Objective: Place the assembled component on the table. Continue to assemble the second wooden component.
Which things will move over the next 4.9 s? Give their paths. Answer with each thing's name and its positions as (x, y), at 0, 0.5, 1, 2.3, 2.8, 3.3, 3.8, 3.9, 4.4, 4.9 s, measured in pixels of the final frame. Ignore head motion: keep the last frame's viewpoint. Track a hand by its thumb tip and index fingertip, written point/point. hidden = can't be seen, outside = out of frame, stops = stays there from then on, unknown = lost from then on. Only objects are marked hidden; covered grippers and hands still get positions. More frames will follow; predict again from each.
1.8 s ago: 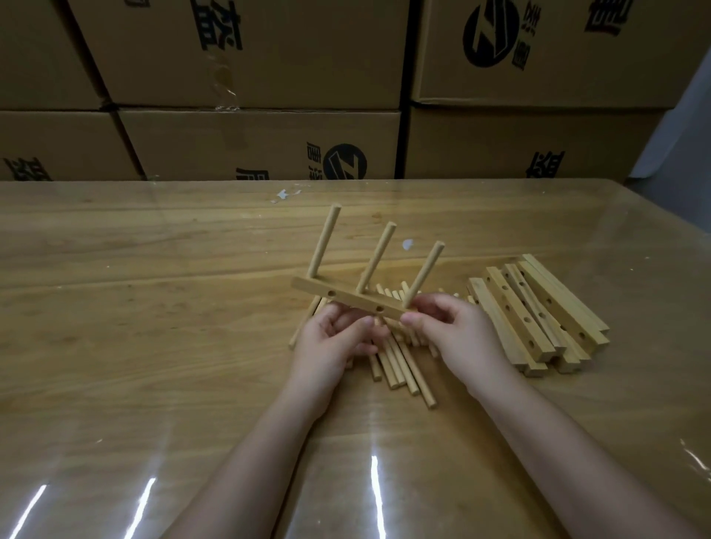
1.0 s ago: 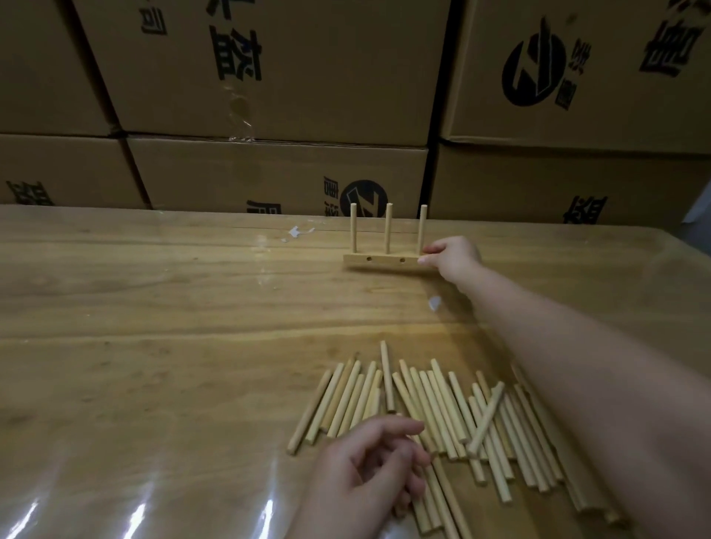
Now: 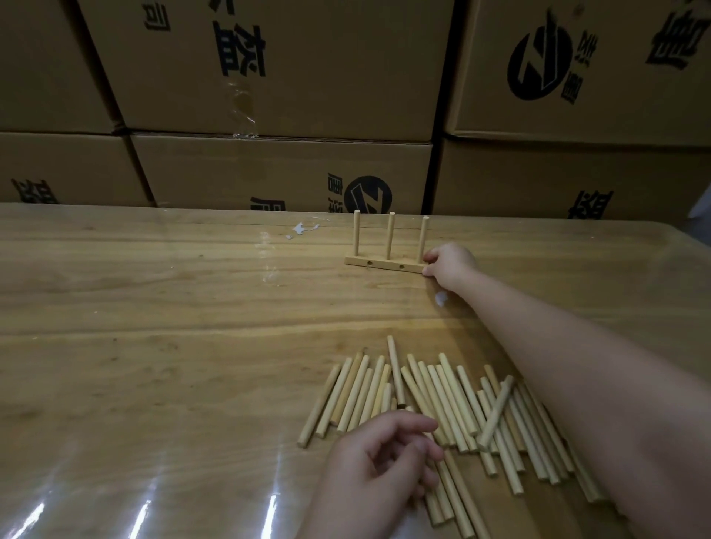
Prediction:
wooden block with holes: hidden hidden hidden (590, 399) (547, 424) (461, 490) (393, 414) (413, 448) (420, 457) (427, 478)
wooden block with holes: outside outside outside outside outside outside (610, 426) (618, 426) stops
left hand: (416, 439)/(437, 430) (418, 443)/(440, 436) (414, 439)/(434, 432) (401, 428)/(427, 428) (405, 431)/(433, 432) (438, 441)/(438, 425) (389, 412)/(382, 395) (395, 446)/(405, 392) (417, 444)/(399, 363) (420, 444)/(427, 408)
right hand: (425, 266)/(425, 253) (425, 262)/(425, 248) (432, 298)/(422, 287) (579, 424)/(592, 390) (531, 417)/(535, 377) (457, 463)/(455, 433) (501, 419)/(490, 410) (505, 420)/(493, 415) (470, 440)/(489, 440) (505, 417)/(498, 379)

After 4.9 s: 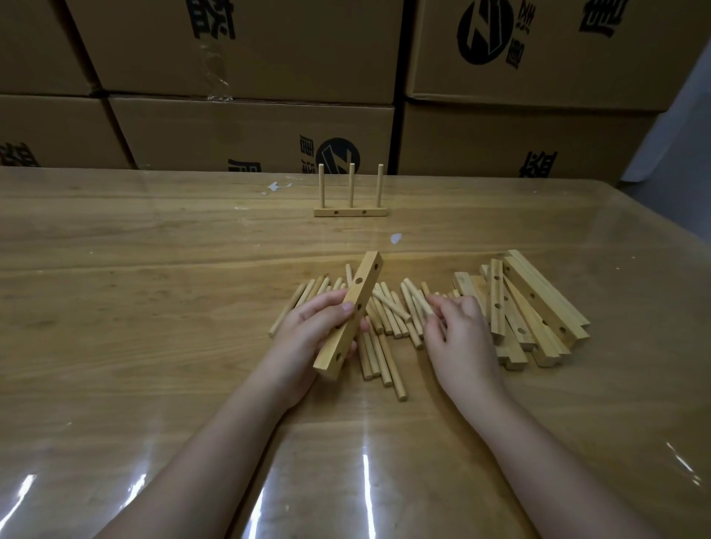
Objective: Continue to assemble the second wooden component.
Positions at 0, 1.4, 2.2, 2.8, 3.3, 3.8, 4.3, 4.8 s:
wooden block with holes: (349, 313) (358, 324) (365, 330) (365, 332) (346, 315) (348, 318) (318, 298) (319, 300)
wooden dowel stick: hidden (421, 291) (428, 299) (429, 301) (413, 278) (413, 282) (371, 244) (380, 253)
wooden dowel stick: (391, 307) (391, 307) (391, 307) (391, 307) (391, 307) (391, 307) (371, 311) (387, 326)
left hand: (354, 310)/(364, 293) (368, 313)/(378, 284) (375, 323)/(384, 290) (377, 323)/(387, 290) (353, 303)/(362, 279) (355, 307)/(360, 280) (318, 278)/(331, 270) (320, 282)/(333, 272)
right hand: (429, 311)/(428, 286) (422, 299)/(419, 285) (424, 300)/(421, 287) (424, 298)/(419, 287) (442, 289)/(440, 274) (446, 292)/(437, 289) (388, 319)/(373, 303) (397, 327)/(396, 321)

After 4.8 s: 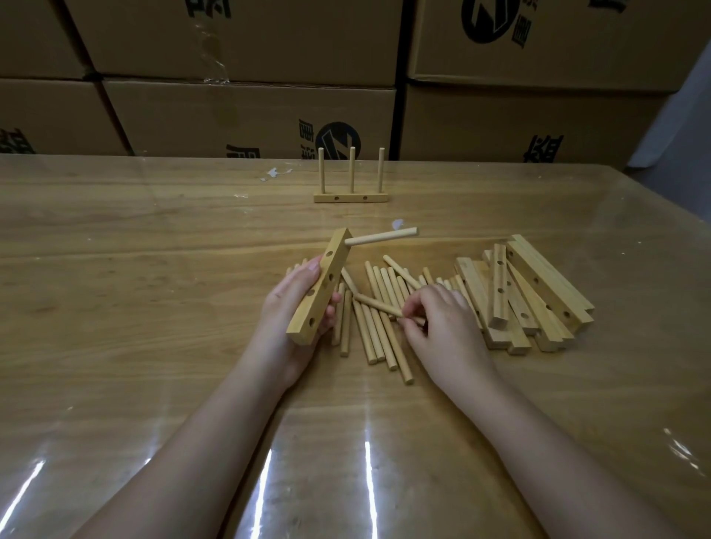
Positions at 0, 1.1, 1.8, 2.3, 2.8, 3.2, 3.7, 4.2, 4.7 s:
wooden block with holes: (320, 284) (327, 288) (328, 288) (330, 290) (334, 291) (337, 292) (340, 295) stops
wooden dowel stick: (381, 237) (390, 235) (386, 229) (390, 229) (395, 237) (398, 244) (400, 248) (401, 253) (401, 255)
wooden dowel stick: (389, 309) (407, 282) (397, 287) (400, 287) (390, 292) (391, 291) (393, 292) (394, 296) (394, 298)
left hand: (321, 266)/(333, 256) (327, 268)/(345, 263) (324, 271)/(346, 266) (330, 271)/(349, 263) (333, 271)/(349, 263) (339, 278)/(346, 259) (344, 281)/(347, 264) stops
right hand: (399, 313)/(398, 306) (419, 285)/(410, 293) (401, 294)/(401, 277) (400, 295)/(403, 280) (394, 301)/(393, 286) (398, 297)/(390, 279) (407, 296)/(398, 282) stops

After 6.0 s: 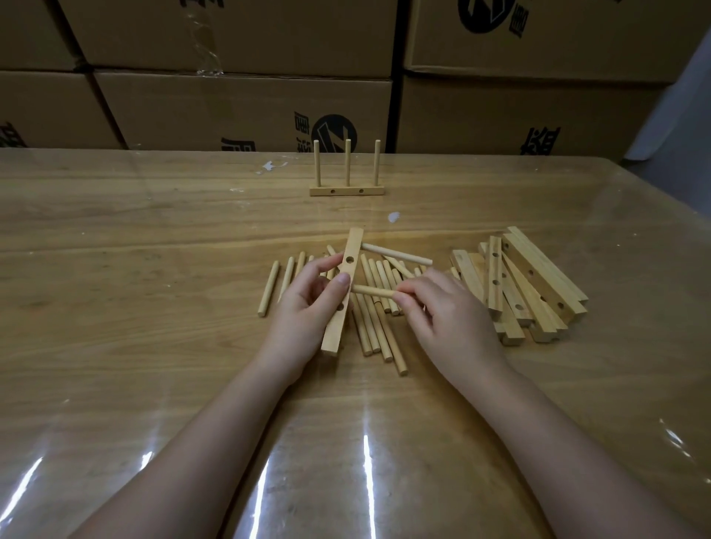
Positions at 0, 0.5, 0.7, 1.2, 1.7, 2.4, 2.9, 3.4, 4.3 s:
wooden block with holes: (342, 291) (351, 291) (351, 294) (354, 293) (355, 287) (366, 292) (365, 291) (357, 288) (335, 273)
wooden dowel stick: (398, 255) (375, 334) stops
wooden dowel stick: (390, 293) (391, 299) (390, 303) (390, 308) (385, 301) (388, 310) (384, 309) (380, 306) (385, 288)
left hand: (350, 278)/(354, 255) (353, 281)/(357, 251) (356, 284)/(360, 255) (356, 286)/(357, 251) (354, 281)/(361, 247) (369, 289)/(371, 251) (367, 289)/(378, 256) (359, 282)/(366, 247) (331, 266)/(337, 240)
right hand: (397, 292)/(393, 287) (388, 301)/(388, 300) (387, 301)/(382, 302) (386, 301)/(380, 326) (382, 302)/(379, 301) (381, 296)/(381, 323) (377, 304)/(371, 321) (377, 296)/(385, 330) (449, 259)/(417, 267)

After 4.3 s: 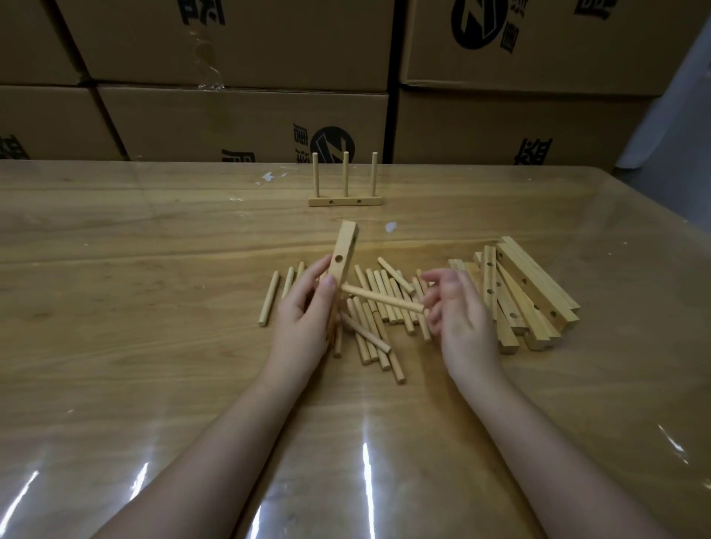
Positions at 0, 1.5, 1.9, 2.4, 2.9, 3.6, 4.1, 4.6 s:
wooden block with holes: (334, 283) (359, 302) (360, 304) (364, 309) (361, 310) (350, 304) (350, 310) (352, 302)
wooden dowel stick: (383, 298) (397, 320) (406, 331) (410, 340) (407, 342) (386, 316) (393, 322) (394, 321)
wooden dowel stick: (396, 275) (415, 273) (417, 279) (423, 285) (421, 289) (412, 270) (410, 278) (415, 272)
left hand: (330, 277)/(337, 252) (356, 292)/(367, 270) (364, 297)/(373, 270) (372, 304)/(381, 273) (366, 304)/(378, 276) (345, 290)/(360, 276) (347, 295)/(359, 275) (348, 290)/(362, 271)
right hand: (445, 270)/(414, 278) (423, 284)/(410, 278) (418, 284)/(413, 272) (420, 286)/(420, 277) (416, 285)/(411, 273) (432, 278)/(427, 260) (434, 280)/(426, 276) (439, 278)/(426, 275)

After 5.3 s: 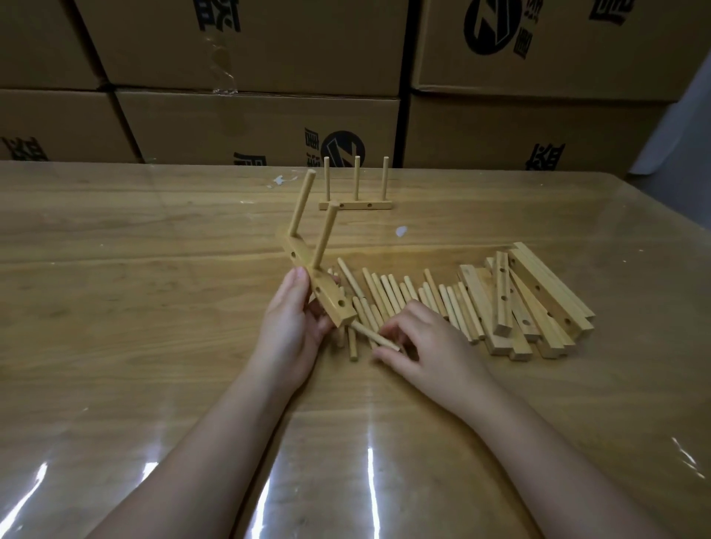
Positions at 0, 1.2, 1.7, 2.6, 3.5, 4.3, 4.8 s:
wooden block with holes: (318, 279) (321, 281) (319, 282) (319, 282) (323, 285) (338, 278) (369, 280)
wooden dowel stick: (374, 336) (365, 322) (363, 323) (356, 321) (360, 310) (399, 259) (425, 245)
wooden dowel stick: (324, 236) (347, 250) (349, 256) (358, 262) (354, 259) (355, 234) (381, 234)
wooden dowel stick: (302, 202) (341, 209) (344, 214) (352, 219) (348, 217) (306, 210) (330, 229)
left hand: (309, 265)/(331, 266) (312, 266)/(334, 277) (312, 271)/(336, 283) (311, 273)/(335, 275) (314, 274)/(340, 279) (331, 272)/(331, 278) (325, 273)/(321, 266)
right hand: (366, 353)/(372, 329) (380, 323)/(365, 311) (377, 320)/(366, 314) (366, 323)/(360, 316) (373, 297)/(373, 300) (381, 307)/(383, 287) (430, 291)/(429, 274)

